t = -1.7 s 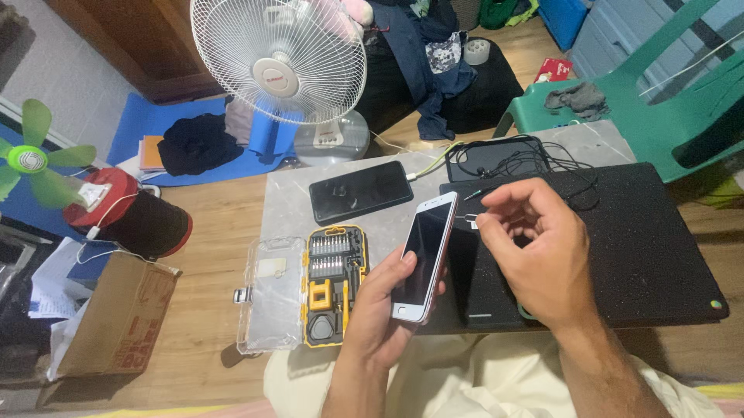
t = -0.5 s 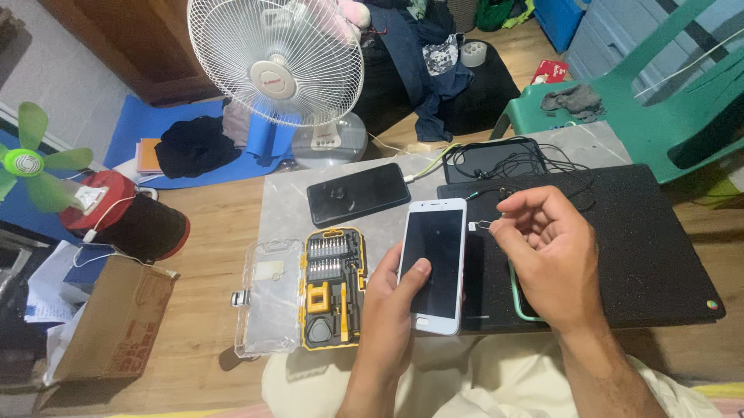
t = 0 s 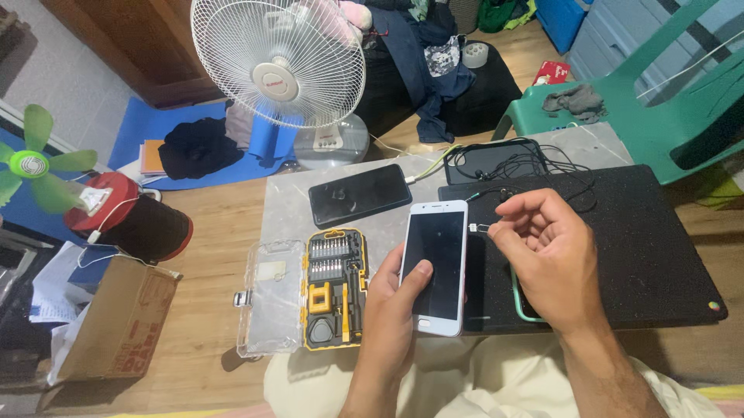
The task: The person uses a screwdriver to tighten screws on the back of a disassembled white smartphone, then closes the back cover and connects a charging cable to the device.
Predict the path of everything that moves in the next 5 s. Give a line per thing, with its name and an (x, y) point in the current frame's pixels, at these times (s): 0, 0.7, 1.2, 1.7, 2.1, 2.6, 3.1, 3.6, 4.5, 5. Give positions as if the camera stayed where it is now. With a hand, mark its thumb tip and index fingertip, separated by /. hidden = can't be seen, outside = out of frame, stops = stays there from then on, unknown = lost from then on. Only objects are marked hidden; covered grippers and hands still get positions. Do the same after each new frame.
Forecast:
white smartphone: (435, 267) (425, 259) (427, 262) (425, 268) (423, 265) (408, 258) (405, 257) (406, 257) (406, 261) (407, 254)
metal SIM ejector pin: (482, 226) (465, 219) (464, 220) (461, 227) (459, 226) (464, 226) (468, 263) (467, 260) (474, 261) (474, 261)
left hand: (425, 263)/(427, 238) (418, 256)/(423, 234) (423, 262)/(410, 231) (423, 266)/(410, 235) (419, 261)/(406, 233) (405, 257)/(393, 235) (402, 255)/(394, 233) (402, 254)/(392, 230) (402, 260)/(395, 234) (404, 253)/(393, 234)
right hand: (494, 228)/(501, 213) (478, 225)/(472, 217) (473, 223)/(478, 209) (473, 226)/(473, 213) (466, 227)/(467, 215) (476, 227)/(471, 217) (477, 264)/(481, 257) (476, 265)/(482, 257) (476, 233)/(478, 224) (476, 226)/(478, 215)

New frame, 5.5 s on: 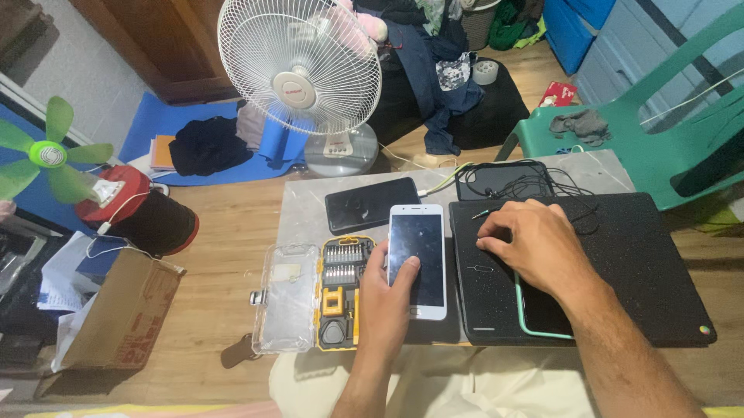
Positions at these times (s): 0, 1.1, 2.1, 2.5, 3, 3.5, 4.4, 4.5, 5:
white smartphone: (417, 261) (431, 263) (432, 267) (434, 269) (438, 270) stops
small white SIM tray: (480, 243) (465, 225) (470, 226) (468, 227) (473, 227) (472, 228) hidden hidden hidden
left hand: (414, 260)/(405, 240) (430, 262)/(417, 237) (427, 265)/(422, 240) (428, 267)/(423, 240) (429, 265)/(437, 252) (431, 269)/(433, 247) (442, 273)/(423, 242) stops
right hand: (480, 247)/(488, 239) (475, 219)/(467, 214) (480, 226)/(473, 220) (479, 226)/(480, 217) (484, 224)/(487, 216) (483, 225)/(487, 218) (483, 231)/(476, 223) stops

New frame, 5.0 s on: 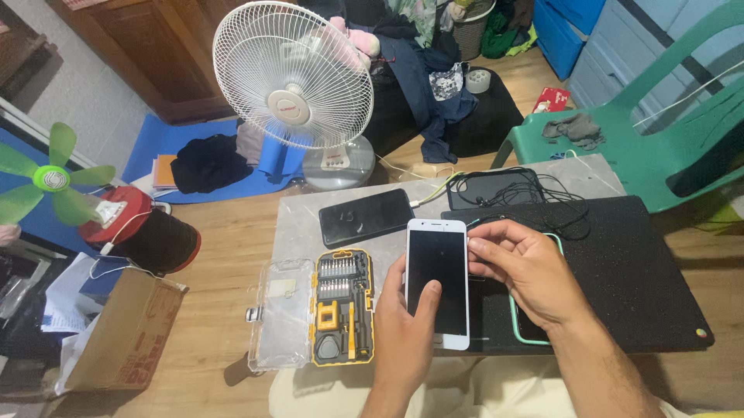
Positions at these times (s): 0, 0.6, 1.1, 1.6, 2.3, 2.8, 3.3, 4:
white smartphone: (437, 283) (438, 286) (436, 282) (432, 261) (450, 273) (459, 278) (471, 285) (485, 286)
metal SIM ejector pin: hidden hidden hidden (469, 277) (490, 246) (488, 244) (480, 241) (452, 224)
left hand: (437, 283)/(419, 254) (437, 286)/(424, 253) (434, 282)/(422, 254) (422, 264)/(416, 240) (445, 276)/(433, 253) (454, 284)/(438, 255) (464, 285)/(439, 256) (474, 288)/(448, 262)
right hand: (478, 241)/(470, 237) (480, 242)/(471, 237) (481, 240)/(469, 234) (472, 277)/(481, 263) (497, 253)/(505, 253) (496, 252)/(504, 252) (487, 246)/(497, 244) (459, 222)/(469, 222)

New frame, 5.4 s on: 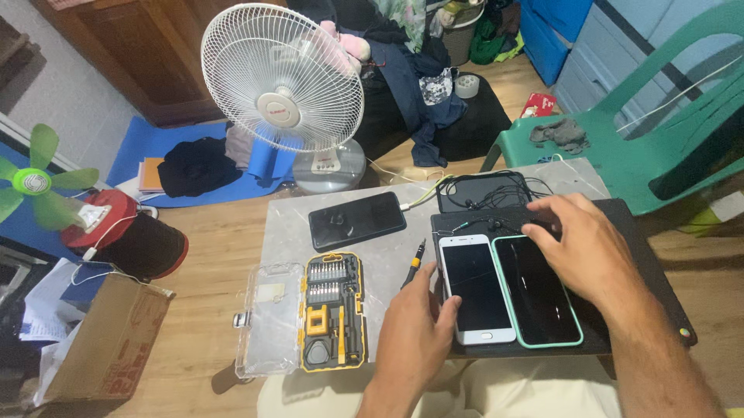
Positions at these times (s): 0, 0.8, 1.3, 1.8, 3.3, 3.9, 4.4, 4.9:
left hand: (456, 301)/(434, 266) (458, 303)/(441, 270) (527, 350)/(540, 335) (495, 339)/(495, 303) (421, 306)/(413, 287) (476, 353)/(447, 306) (465, 345)/(440, 300) (457, 318)/(434, 286)
right hand: (526, 229)/(534, 208) (531, 194)/(520, 189) (545, 229)/(531, 224) (535, 231)/(528, 222) (518, 221)/(507, 208) (487, 224)/(491, 218) (482, 227)/(484, 222) (479, 230)/(482, 223)

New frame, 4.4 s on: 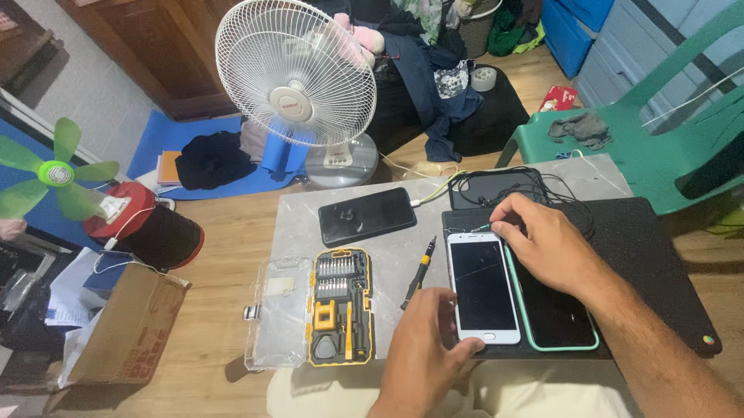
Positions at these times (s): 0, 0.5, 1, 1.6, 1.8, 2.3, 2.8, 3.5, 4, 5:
white smartphone: (484, 288) (482, 292) (481, 292) (461, 286) (451, 286) (406, 281) (385, 281) (389, 277) (416, 245) (415, 222)
black wired earphones with teal plug: (517, 197) (518, 197) (519, 198) (519, 197) (521, 197) (521, 195) (525, 197) (528, 198) (530, 207) (530, 214)
left hand: (478, 345)/(452, 299) (470, 318)/(446, 284) (466, 318)/(441, 280) (432, 293)/(440, 274) (417, 285)/(428, 262) (393, 260)/(403, 248) (386, 260)/(401, 254) (392, 255)/(408, 251) (400, 229)/(405, 233) (404, 218)/(399, 215)
right hand: (497, 225)/(500, 220) (494, 229)/(497, 221) (494, 233)/(496, 225) (495, 230)/(495, 224) (498, 225)/(495, 225) (491, 237)/(489, 230) (481, 251)/(481, 236) (486, 255)/(488, 242) (490, 263)/(491, 251) (470, 292)/(480, 288)

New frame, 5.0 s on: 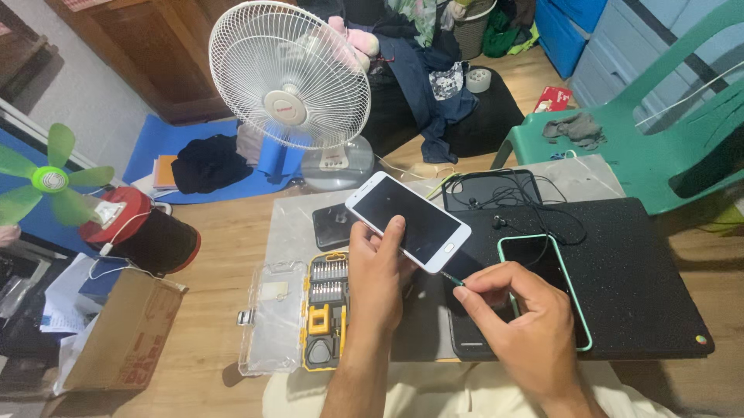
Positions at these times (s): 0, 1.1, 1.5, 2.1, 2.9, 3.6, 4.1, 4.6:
white smartphone: (408, 223) (404, 225) (405, 230) (414, 234) (401, 241) (400, 244) stops
left hand: (396, 219)/(392, 216) (394, 226)/(387, 220) (398, 231)/(394, 224) (409, 238)/(404, 234) (387, 227)/(403, 203) (384, 228)/(400, 201) (376, 234)/(391, 203) (381, 235)/(395, 206)
right hand: (462, 292)/(472, 288) (454, 293)/(466, 288) (454, 296)/(461, 286) (458, 297)/(456, 293) (446, 307)/(449, 296) (445, 308)/(444, 303) (451, 312)/(453, 291) (450, 307)/(450, 302)

